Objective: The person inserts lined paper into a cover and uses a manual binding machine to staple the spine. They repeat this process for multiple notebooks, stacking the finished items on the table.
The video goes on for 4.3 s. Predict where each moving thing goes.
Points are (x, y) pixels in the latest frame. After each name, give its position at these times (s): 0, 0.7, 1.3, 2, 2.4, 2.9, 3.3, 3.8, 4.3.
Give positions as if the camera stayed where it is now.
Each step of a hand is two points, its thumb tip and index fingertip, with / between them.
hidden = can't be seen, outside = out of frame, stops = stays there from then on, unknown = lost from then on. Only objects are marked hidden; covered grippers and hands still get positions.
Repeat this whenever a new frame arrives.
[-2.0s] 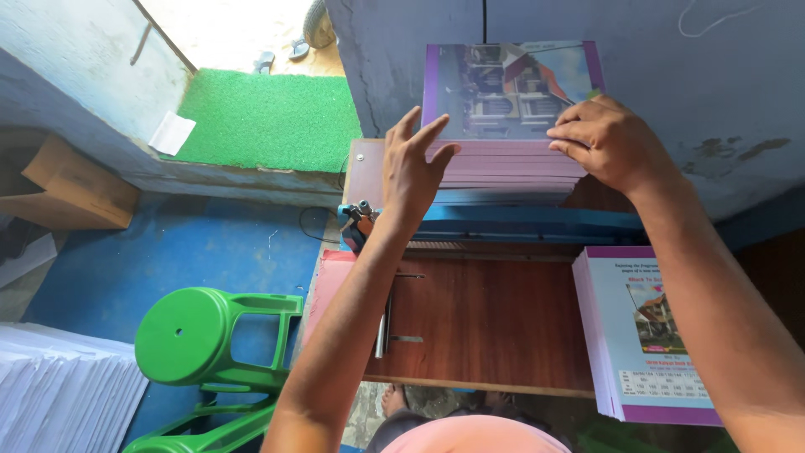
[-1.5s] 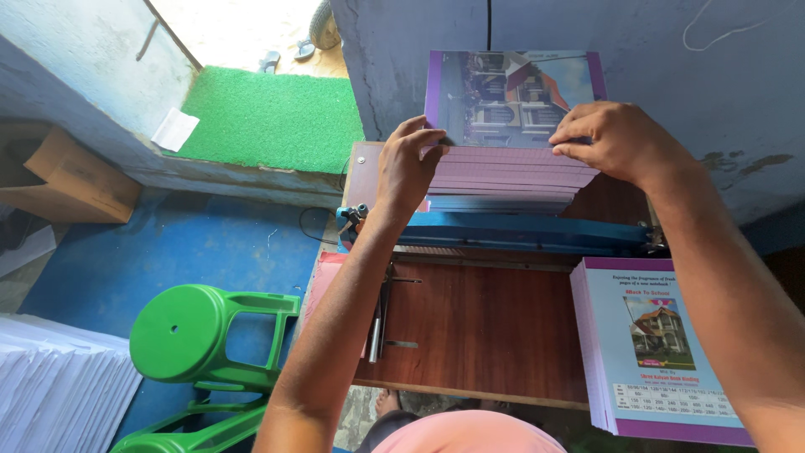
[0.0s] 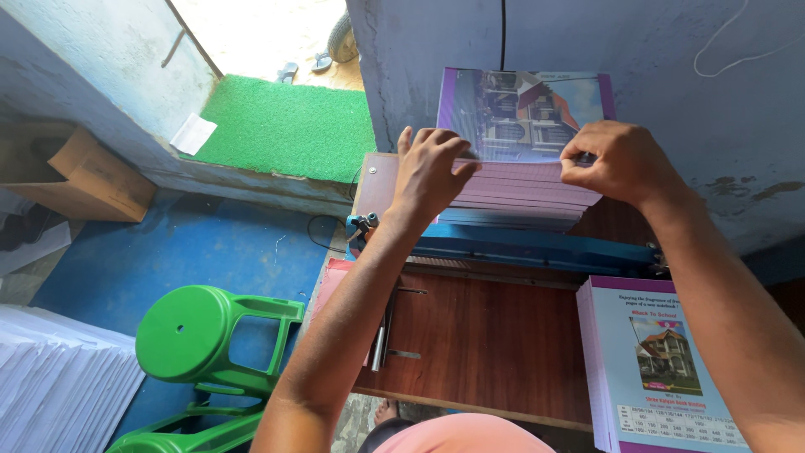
bundle of lined sheets with purple house-picture cover: (525, 116) (525, 109) (530, 135) (535, 248) (497, 306) (493, 299) (495, 306) (495, 302) (492, 312)
left hand: (476, 168)/(469, 151) (509, 143)/(515, 142) (466, 157)/(468, 151) (443, 227)/(442, 216) (427, 296)/(427, 288) (427, 298)/(429, 282) (426, 296)/(431, 293) (424, 295)/(429, 290) (422, 301)/(425, 293)
right hand: (565, 162)/(571, 162) (571, 157)/(574, 146) (614, 173)/(613, 165) (641, 256)/(648, 250) (562, 318)/(561, 307) (555, 315)/(550, 304) (560, 315)/(555, 308) (572, 311)/(569, 301) (605, 324)/(577, 319)

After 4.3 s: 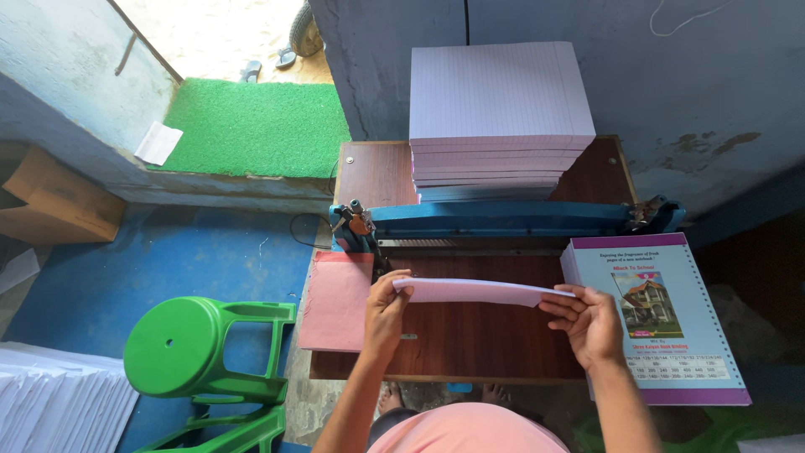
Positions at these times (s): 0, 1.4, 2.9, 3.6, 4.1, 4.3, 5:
bundle of lined sheets with purple house-picture cover: (478, 291) (464, 294) (456, 290) (451, 288) (444, 284) (444, 285) (454, 287)
left hand: (409, 287)/(411, 280) (403, 316)/(416, 308) (442, 329)/(445, 330) (440, 322)/(442, 322) (430, 318)/(427, 320) (430, 320)/(431, 319) (441, 327)/(442, 324)
right hand: (586, 290)/(560, 288) (529, 311)/(524, 314) (521, 307)/(518, 297) (507, 289)/(503, 281) (508, 280)/(503, 277) (509, 277)/(504, 275) (501, 277)/(509, 278)

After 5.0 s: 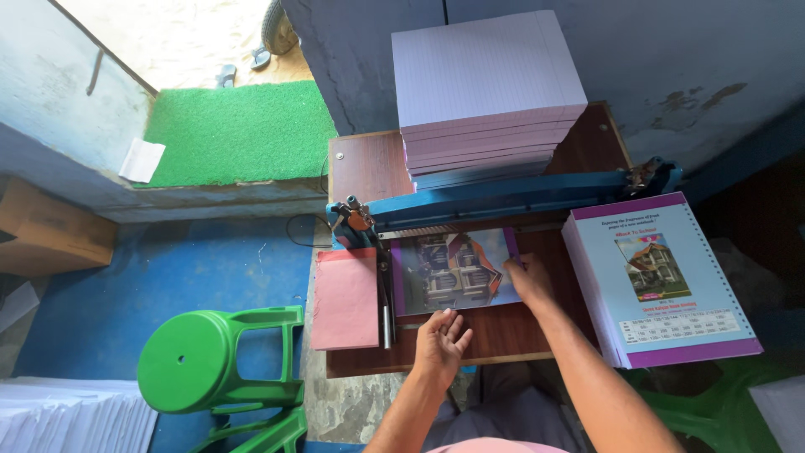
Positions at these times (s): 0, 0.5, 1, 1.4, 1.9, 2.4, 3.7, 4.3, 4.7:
bundle of lined sheets with purple house-picture cover: (455, 271) (458, 270) (459, 269) (461, 270) (464, 270) (469, 274) (615, 272) (644, 282) (644, 284)
left hand: (446, 312)/(447, 309) (448, 309)/(451, 307) (447, 310)/(450, 306) (450, 311)/(452, 307) (478, 332)/(471, 302) (466, 309)/(474, 281) (549, 262)/(550, 263) (578, 265)/(573, 268) (579, 265)/(570, 265)
right hand: (500, 256)/(508, 255) (502, 259)/(514, 252) (505, 260)/(514, 255) (513, 261)/(515, 247) (517, 274)/(532, 253) (527, 278)/(534, 258) (668, 295)/(665, 291) (697, 312)/(708, 310) (696, 317)/(715, 314)

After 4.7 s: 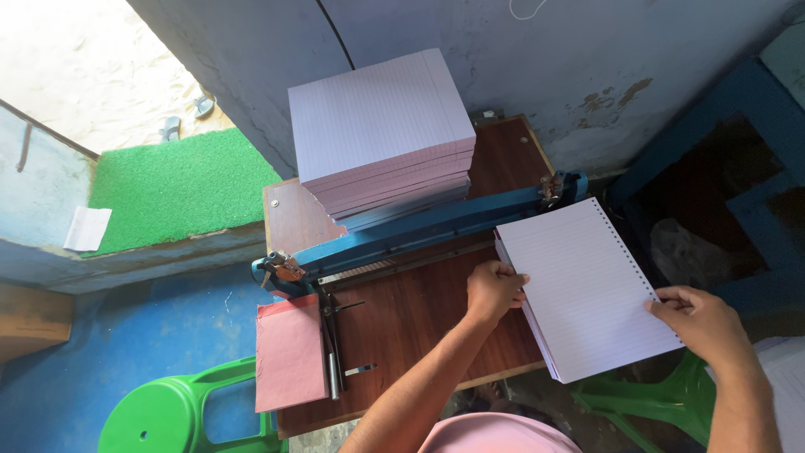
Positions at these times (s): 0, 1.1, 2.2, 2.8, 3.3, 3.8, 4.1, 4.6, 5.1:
bundle of lined sheets with purple house-picture cover: (587, 287) (588, 284) (552, 287) stops
bundle of white lined sheets: (379, 113) (379, 113) (379, 113) (379, 113) (369, 101) (369, 109) (367, 120) (377, 235) (409, 283)
left hand: (525, 276)/(518, 277) (557, 269)/(510, 272) (447, 254)/(440, 244) (422, 257)/(420, 248) (341, 179)/(317, 151) (331, 152)/(334, 147) (327, 175)/(329, 170) (312, 235)/(314, 222) (363, 298)/(364, 289)
right hand: (646, 309)/(664, 303) (620, 229)/(613, 234) (433, 151)/(433, 137) (440, 134)/(443, 128) (438, 124)/(444, 121) (448, 141)/(450, 131) (473, 141)/(467, 135) (514, 181)/(510, 174) (489, 262)/(486, 254)

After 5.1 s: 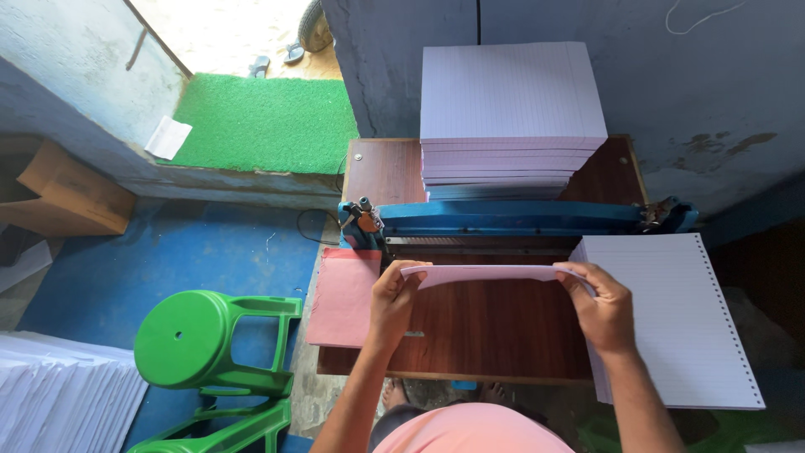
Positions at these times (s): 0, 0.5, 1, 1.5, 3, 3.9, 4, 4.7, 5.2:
bundle of white lined sheets: (484, 273) (485, 277) (488, 279) (487, 277) (474, 302) (472, 287) (471, 286) (460, 286) (458, 285)
left hand: (421, 275)/(423, 267) (420, 278)/(422, 268) (418, 276)/(422, 270) (414, 275)/(418, 269) (404, 321)/(413, 315) (413, 327)/(425, 296) (416, 337)/(425, 296) (446, 320)/(450, 324) (440, 317)/(444, 319)
right hand: (559, 277)/(557, 269) (549, 283)/(549, 264) (560, 280)/(552, 274) (565, 278)/(558, 272) (551, 333)/(550, 322) (540, 314)/(538, 303) (539, 314)/(536, 303) (529, 313)/(526, 303) (514, 290)/(518, 287)

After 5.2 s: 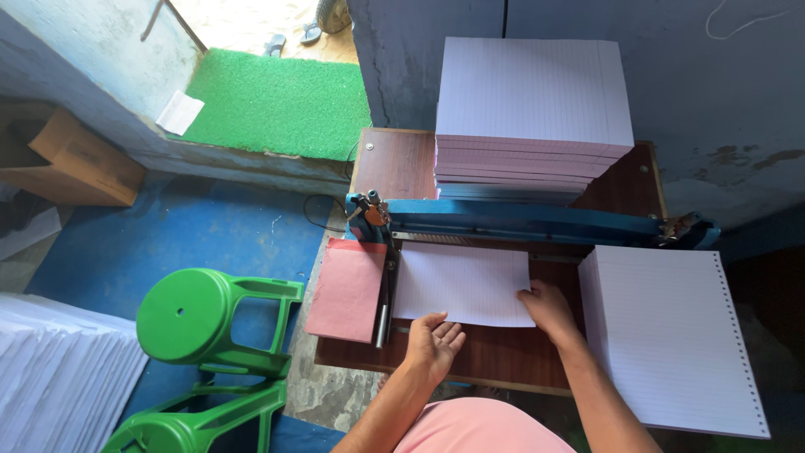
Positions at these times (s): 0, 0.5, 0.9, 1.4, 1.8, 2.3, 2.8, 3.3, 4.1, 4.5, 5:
bundle of white lined sheets: (462, 284) (458, 281) (461, 281) (468, 285) (467, 285) (469, 284) (469, 284) (470, 286) (479, 287) (490, 258) (529, 271)
left hand: (441, 316)/(445, 317) (435, 313)/(437, 311) (434, 316)/(441, 312) (440, 320)/(445, 319) (440, 318)/(445, 319) (442, 317)/(447, 316) (438, 322)/(446, 319) (441, 326)/(447, 326) (464, 321)/(479, 295) (449, 264)/(455, 254) (481, 264)/(483, 259)
right hand: (518, 293)/(523, 290) (510, 281)/(518, 273) (510, 278)/(524, 269) (512, 277)/(526, 272) (513, 279)/(530, 272) (511, 278)/(529, 270) (519, 277)/(530, 270) (528, 295)/(532, 277) (542, 289)/(535, 281) (551, 275)/(533, 255) (588, 329)/(583, 329)

